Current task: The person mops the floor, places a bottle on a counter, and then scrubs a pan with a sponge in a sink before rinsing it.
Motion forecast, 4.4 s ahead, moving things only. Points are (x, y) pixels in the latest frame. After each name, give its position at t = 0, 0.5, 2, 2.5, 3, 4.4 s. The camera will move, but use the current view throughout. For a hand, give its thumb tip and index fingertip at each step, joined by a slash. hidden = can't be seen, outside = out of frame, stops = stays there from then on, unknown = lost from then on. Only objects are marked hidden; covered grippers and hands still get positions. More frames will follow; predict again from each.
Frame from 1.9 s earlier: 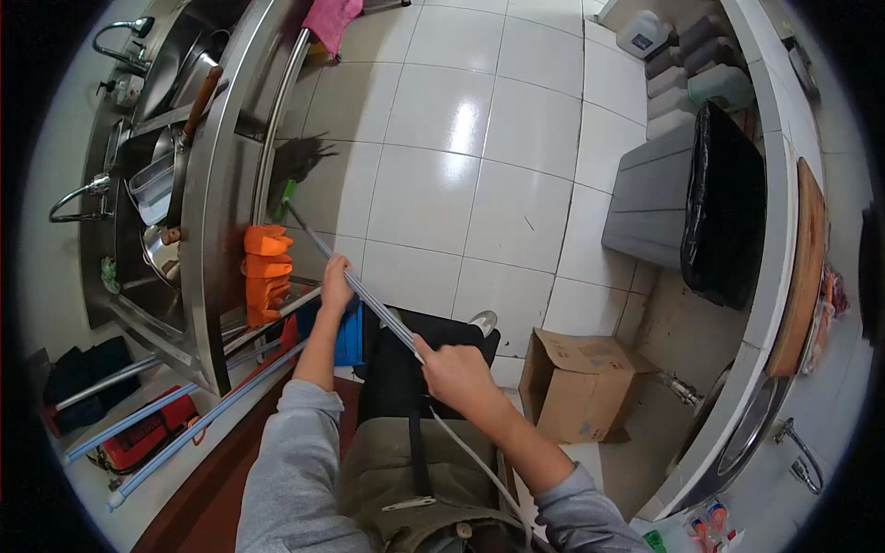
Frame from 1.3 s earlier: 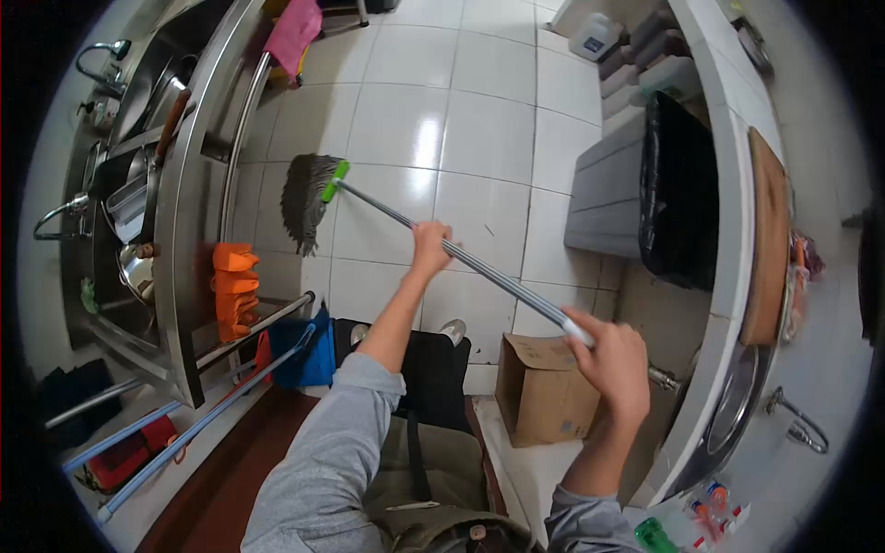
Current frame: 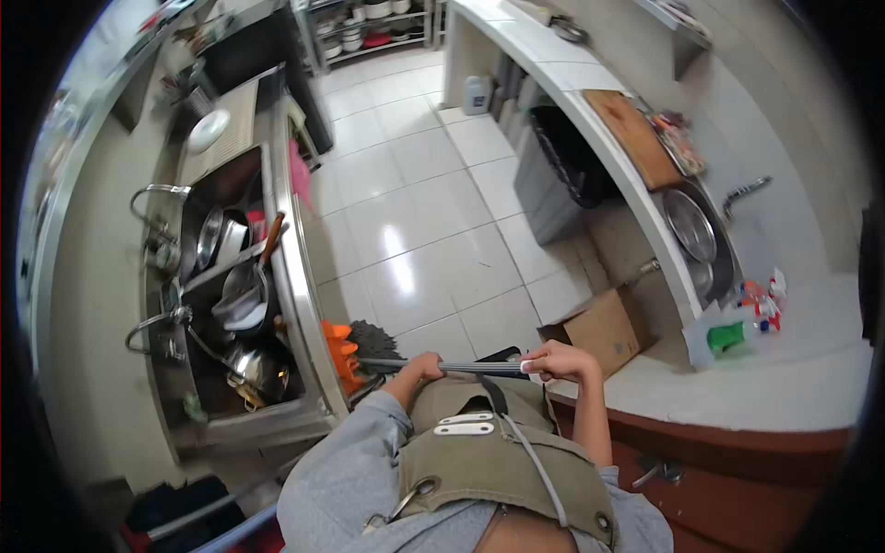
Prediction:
gray string mop with green head: (380, 362) (502, 308) (589, 271) (523, 308) (205, 478) outside
left hand: (445, 373)/(441, 370) (495, 252)/(473, 262) (404, 501)/(389, 507) (487, 359)/(466, 347) (336, 467)/(338, 467) (213, 511)/(213, 518)
right hand: (529, 366)/(523, 367) (633, 274)/(613, 279) (562, 187)/(570, 200) (467, 278)/(489, 277) (437, 411)/(430, 406) (496, 378)/(498, 378)

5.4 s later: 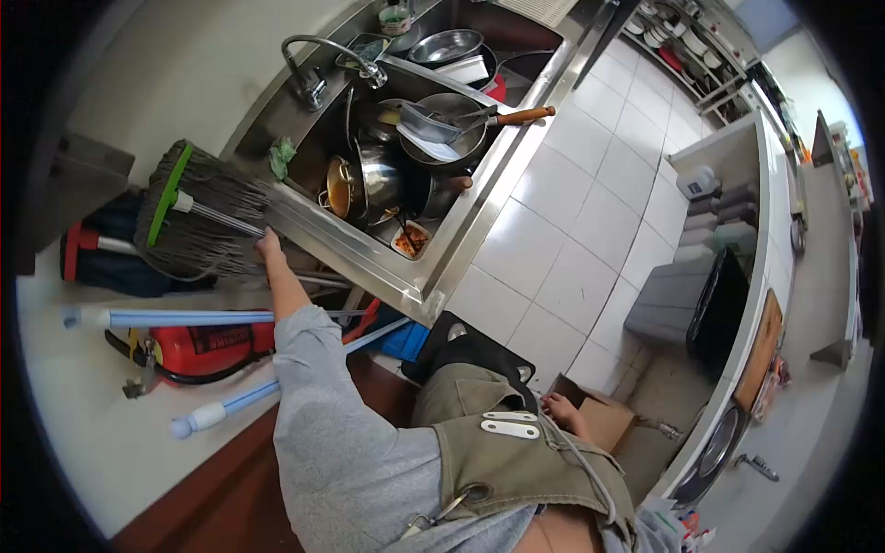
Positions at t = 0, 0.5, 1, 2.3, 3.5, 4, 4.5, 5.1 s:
left hand: (267, 227)/(267, 239) (375, 303)/(373, 299) (451, 395)/(445, 394) (544, 396)/(535, 390) (433, 377)/(424, 373) (434, 379)/(423, 373) (423, 344)/(413, 345) (414, 293)/(407, 296)
right hand: (546, 399)/(540, 400) (559, 436)/(564, 438) (566, 457)/(567, 455) (601, 472)/(601, 468) (549, 435)/(551, 436) (521, 404)/(515, 406) (494, 389)/(485, 395) (516, 382)/(506, 389)

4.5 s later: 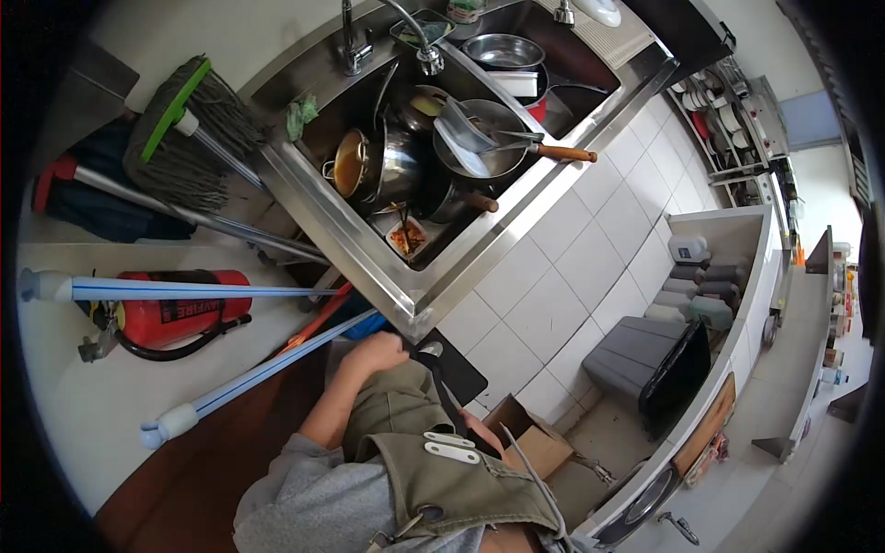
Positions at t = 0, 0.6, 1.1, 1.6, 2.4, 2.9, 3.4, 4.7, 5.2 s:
stainless steel frying pan: (394, 163) (394, 163) (394, 163) (394, 163) (394, 163) (388, 160) (355, 138) (423, 167) (398, 136)
yellow-green sponge: (423, 29) (423, 29) (423, 29) (423, 29) (423, 29) (423, 29) (423, 29) (409, 15) (413, 160)
left hand: (406, 358)/(394, 355) (415, 311)/(404, 311) (391, 158)/(392, 157) (377, 74)/(384, 77) (353, 111)/(350, 117) (344, 153)/(348, 161) (323, 163)/(329, 169) (508, 224)/(491, 216) (486, 204)/(469, 209)
right hand: (460, 410)/(449, 414) (483, 408)/(470, 412) (536, 362)/(526, 367) (563, 291)/(558, 296) (555, 306)/(550, 312) (555, 314)/(548, 320) (561, 297)/(557, 303) (416, 25)/(418, 9) (420, 151)/(411, 139)

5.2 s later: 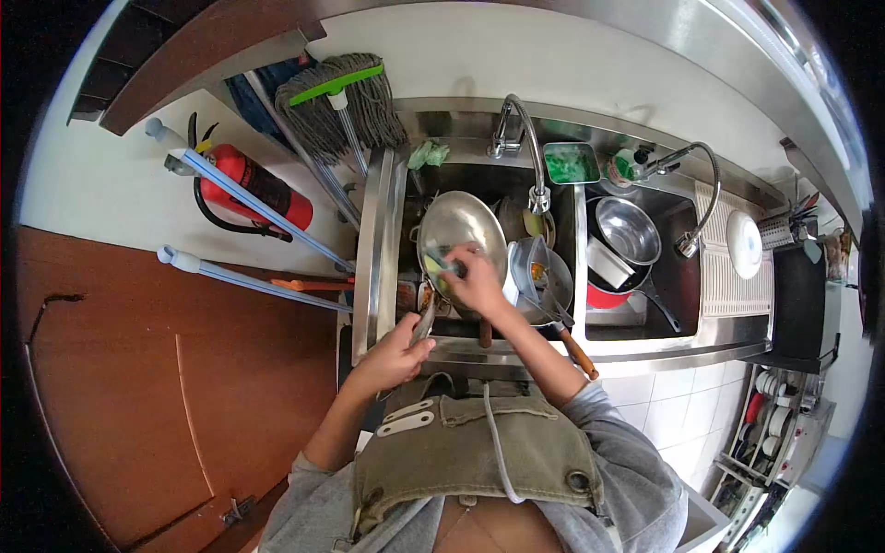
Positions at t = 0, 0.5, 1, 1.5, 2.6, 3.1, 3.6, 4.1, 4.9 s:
stainless steel frying pan: (462, 238) (458, 233) (448, 209) (459, 246) (467, 248) (471, 255) (468, 261) (475, 264) (466, 257)
yellow-green sponge: (441, 268) (446, 220) (430, 238) (433, 265) (451, 288) (458, 230) (452, 306) (442, 285) (436, 292)
left hand: (434, 344)/(427, 335) (434, 335)/(423, 320) (422, 307)/(410, 287) (432, 333)/(424, 319) (433, 326)/(423, 299) (420, 337)/(420, 301) (414, 340)/(416, 306) (421, 344)/(419, 311) (415, 327)/(401, 298)
right hand: (451, 267)/(454, 253) (446, 204)/(452, 199) (434, 241)/(428, 234) (446, 263)/(444, 252) (462, 290)/(461, 285) (475, 240)/(472, 227) (472, 302)/(458, 296) (463, 285)/(454, 268) (459, 295)/(459, 290)

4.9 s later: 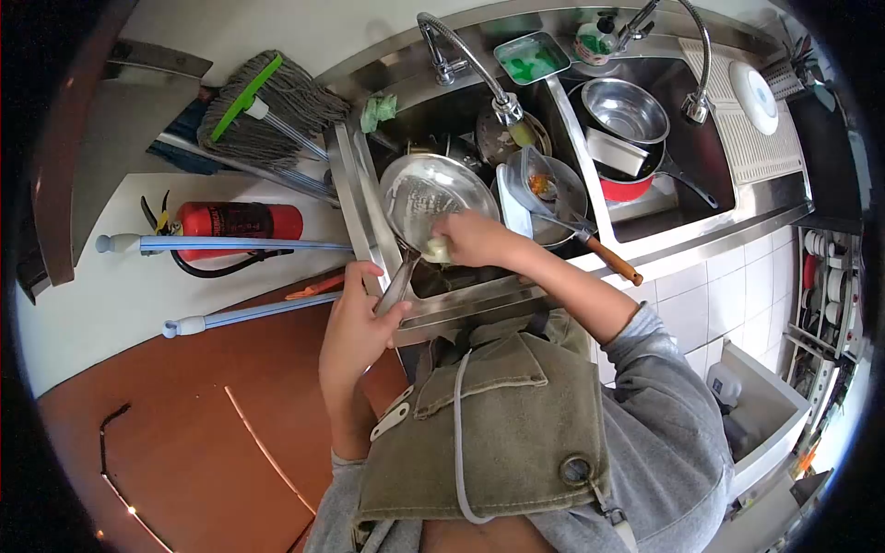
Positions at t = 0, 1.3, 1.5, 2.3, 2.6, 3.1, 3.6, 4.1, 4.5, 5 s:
stainless steel frying pan: (438, 206) (449, 213) (436, 218) (426, 225) (424, 233) (421, 215) (437, 160) (431, 153) (433, 173) (437, 168)
yellow-green sponge: (437, 247) (534, 58) stops
chrome gooseneck faucet: (466, 50) (466, 50) (466, 50) (466, 50) (466, 50) (463, 46) (448, 55) (432, 63) (417, 69) (416, 66)
left hand: (405, 305)/(380, 280) (430, 313)/(434, 302) (418, 310)/(420, 305) (414, 316)/(415, 317) (417, 321)/(416, 324) (413, 302)/(414, 305) (435, 221)/(427, 235) (449, 202)/(441, 216) (454, 208)/(445, 218) (448, 224)/(434, 243)
right hand: (454, 246)/(454, 240) (475, 48)/(465, 41) (476, 62)/(462, 54) (508, 121)/(512, 129) (513, 119)/(523, 132) (509, 115)/(504, 92) (487, 143)/(487, 112) (459, 159)/(468, 127) (427, 156)/(439, 125) (420, 151)/(429, 117)

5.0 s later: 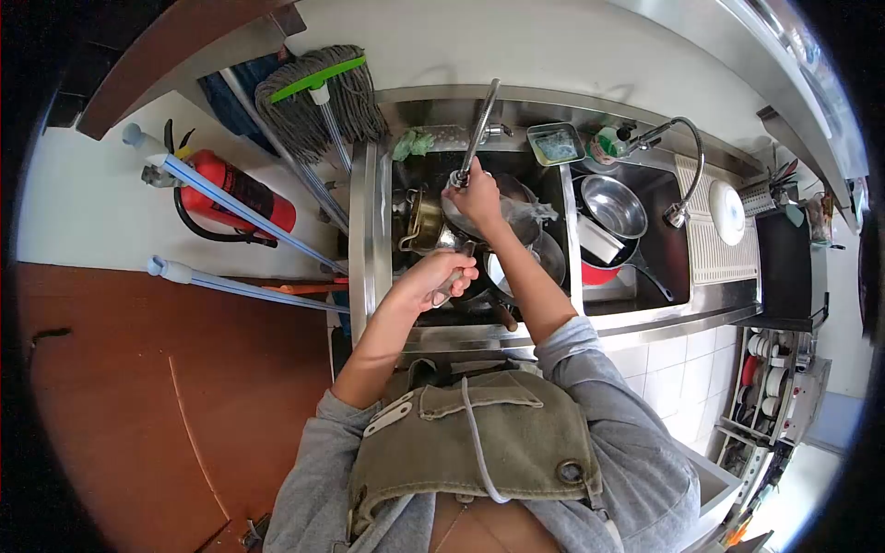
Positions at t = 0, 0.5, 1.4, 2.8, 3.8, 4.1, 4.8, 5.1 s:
stainless steel frying pan: (484, 210) (470, 203) (463, 197) (470, 222) (490, 236) (476, 236) (436, 216) (430, 212)
chrome gooseneck faucet: (481, 122) (496, 126) (488, 126) (508, 118) (491, 118) (501, 123) (496, 129) (496, 129)
left hand: (477, 259)/(462, 271) (467, 254)/(459, 259) (472, 266)/(460, 269) (381, 277)/(393, 262) (403, 202)/(417, 200) (368, 226)/(381, 222) (370, 316)/(368, 302) (387, 318)/(378, 311)
right hand: (450, 192)/(469, 167) (481, 204)/(495, 176) (462, 202)/(484, 176) (519, 189)/(526, 166) (472, 188)/(482, 168) (494, 183)/(494, 164) (485, 189)/(479, 192) (481, 192)/(475, 199)

